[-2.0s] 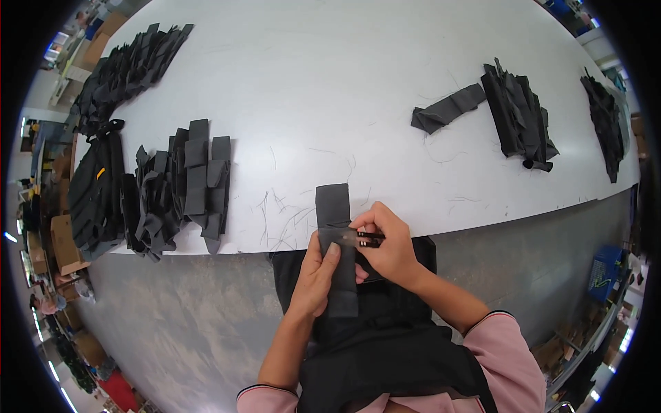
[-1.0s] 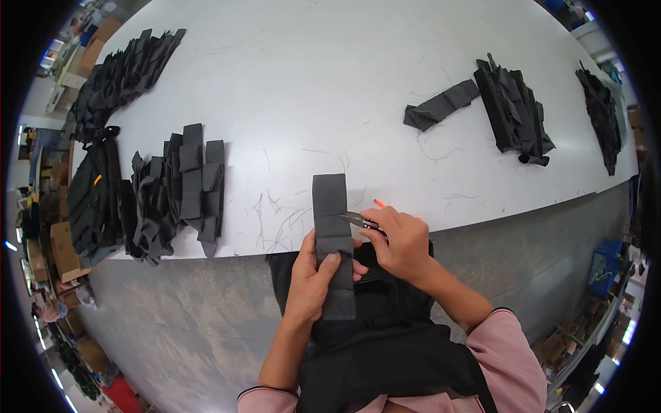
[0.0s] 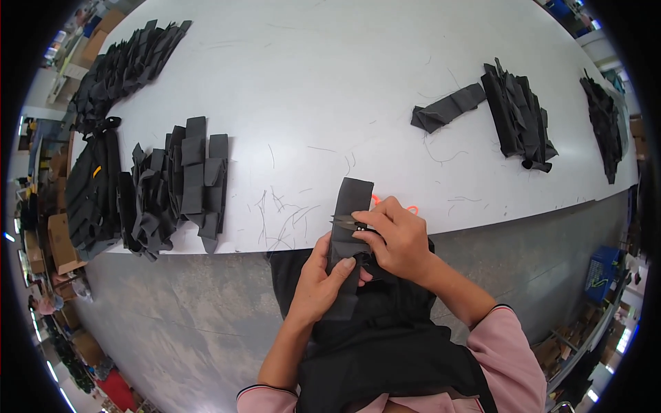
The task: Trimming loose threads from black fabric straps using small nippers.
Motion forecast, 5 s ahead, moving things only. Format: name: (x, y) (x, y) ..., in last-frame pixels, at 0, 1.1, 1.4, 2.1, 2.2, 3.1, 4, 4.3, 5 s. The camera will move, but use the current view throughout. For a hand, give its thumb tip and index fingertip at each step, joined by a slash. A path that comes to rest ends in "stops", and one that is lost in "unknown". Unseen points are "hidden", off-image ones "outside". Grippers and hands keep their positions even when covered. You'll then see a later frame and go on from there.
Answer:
black fabric strap with loops: (346, 246) (326, 235) (325, 231) (323, 231) (324, 231) (335, 245) (323, 239) (328, 239) (320, 233)
small thread nippers: (356, 224) (374, 236) (359, 245) (355, 247) (355, 247) (351, 252) (368, 240) (364, 247) (354, 248)
left hand: (353, 260)/(348, 231) (328, 239)/(324, 218) (329, 237)/(324, 214) (327, 241)/(317, 213) (326, 240)/(320, 214) (334, 254)/(336, 236) (329, 247)/(335, 232) (318, 237)/(337, 226) (325, 244)/(319, 220)
right hand: (361, 233)/(359, 216) (369, 243)/(373, 225) (362, 254)/(364, 237) (359, 255)/(363, 241) (359, 255)/(362, 243) (360, 257)/(356, 244) (368, 248)/(363, 235) (361, 255)/(359, 240) (361, 258)/(361, 241)

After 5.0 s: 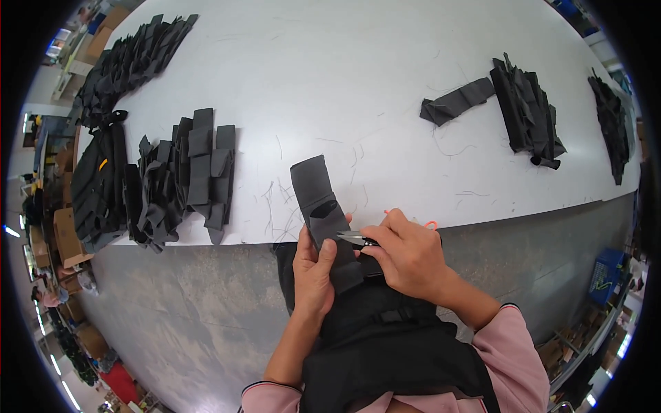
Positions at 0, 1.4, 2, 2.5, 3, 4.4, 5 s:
black fabric strap with loops: (327, 224) (311, 205) (310, 207) (305, 206) (307, 202) (316, 210) (318, 211)
small thread nippers: (362, 240) (364, 264) (369, 266) (352, 271) (355, 247) (359, 255) (368, 260)
left hand: (333, 235)/(326, 211) (299, 202)/(309, 191) (302, 202)/(313, 193) (287, 203)/(300, 188) (296, 202)/(307, 188) (312, 205)/(318, 194) (316, 209)/(319, 195)
right hand: (369, 249)/(368, 232) (372, 270)/(366, 256) (372, 269)/(364, 258) (358, 276)/(351, 262) (347, 254)/(344, 233) (363, 262)/(361, 247) (373, 265)/(370, 252)

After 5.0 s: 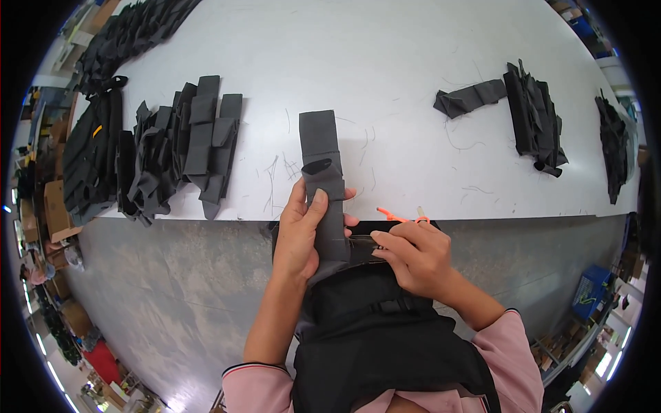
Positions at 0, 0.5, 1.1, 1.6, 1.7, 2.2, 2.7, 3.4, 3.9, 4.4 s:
black fabric strap with loops: (325, 190) (329, 190) (330, 191) (353, 219) (355, 224) (334, 231) (337, 223) (336, 226) (336, 224) (332, 206)
small thread nippers: (375, 245) (363, 245) (361, 247) (394, 187) (391, 170) (384, 196) (376, 220) (361, 220) (367, 217) (371, 247)
left hand: (324, 186)/(327, 173) (323, 188)/(330, 173) (320, 188)/(332, 175) (353, 237)/(334, 203) (352, 240)/(338, 212) (344, 230)/(338, 205) (347, 231)/(340, 206) (343, 239)/(341, 217) (341, 229)/(342, 211) (308, 176)/(326, 177)
right hand: (379, 250)/(378, 236) (368, 253)/(364, 239) (364, 251)/(365, 240) (375, 182)/(379, 179) (372, 173)/(375, 180) (369, 199)/(370, 179) (376, 229)/(377, 210) (361, 229)/(367, 210) (368, 223)/(371, 209) (361, 240)/(354, 231)

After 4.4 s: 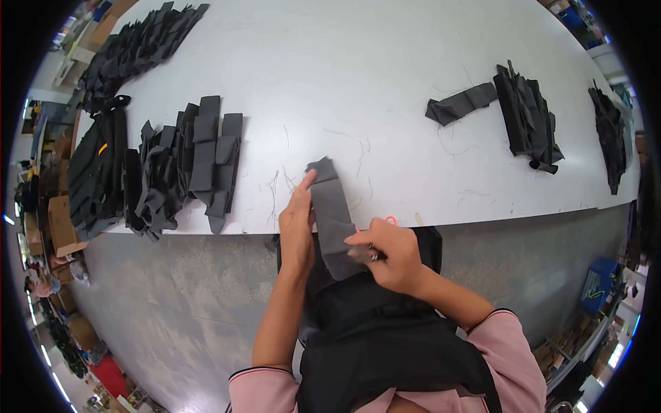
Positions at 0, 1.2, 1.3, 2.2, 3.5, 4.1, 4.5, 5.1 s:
black fabric strap with loops: (332, 217) (337, 217) (337, 217) (340, 223) (337, 213) (360, 234) (347, 221) (361, 221)
small thread nippers: (369, 254) (362, 222) (362, 223) (363, 222) (382, 215) (361, 190) (393, 262) (378, 215)
right hand: (359, 248)/(352, 240) (361, 230)/(364, 212) (362, 229)/(366, 213) (368, 229)/(365, 213) (379, 230)/(382, 207) (348, 195)/(353, 208) (383, 255)/(374, 240) (361, 223)/(367, 228)

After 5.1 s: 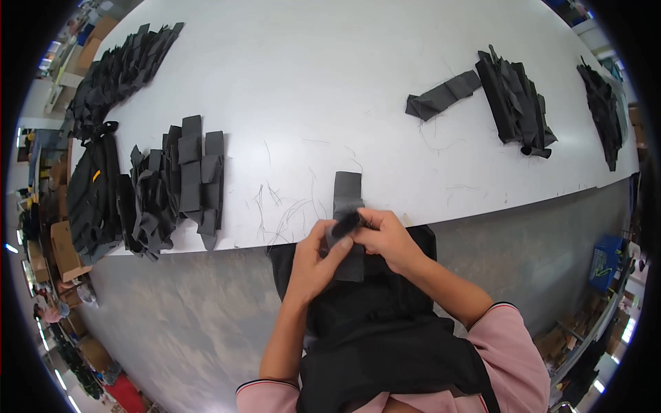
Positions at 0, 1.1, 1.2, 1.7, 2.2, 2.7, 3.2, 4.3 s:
black fabric strap with loops: (347, 227) (329, 238) (329, 238) (328, 238) (328, 241) (331, 243) (334, 244) (296, 200)
small thread nippers: (364, 220) (368, 251) (372, 251) (363, 250) (360, 255) (355, 259) (353, 262) (369, 217)
left hand: (344, 236)/(343, 225) (313, 219)/(321, 226) (314, 220)/(321, 229) (311, 224)/(316, 242) (310, 223)/(314, 244) (314, 226)/(321, 244) (318, 226)/(325, 243) (269, 209)/(277, 196)
right hand: (347, 229)/(354, 233) (366, 257)/(364, 241) (364, 258)/(364, 242) (368, 257)/(370, 244) (363, 263)/(363, 248) (359, 267)/(359, 253) (355, 270)/(360, 257) (354, 237)/(348, 245)

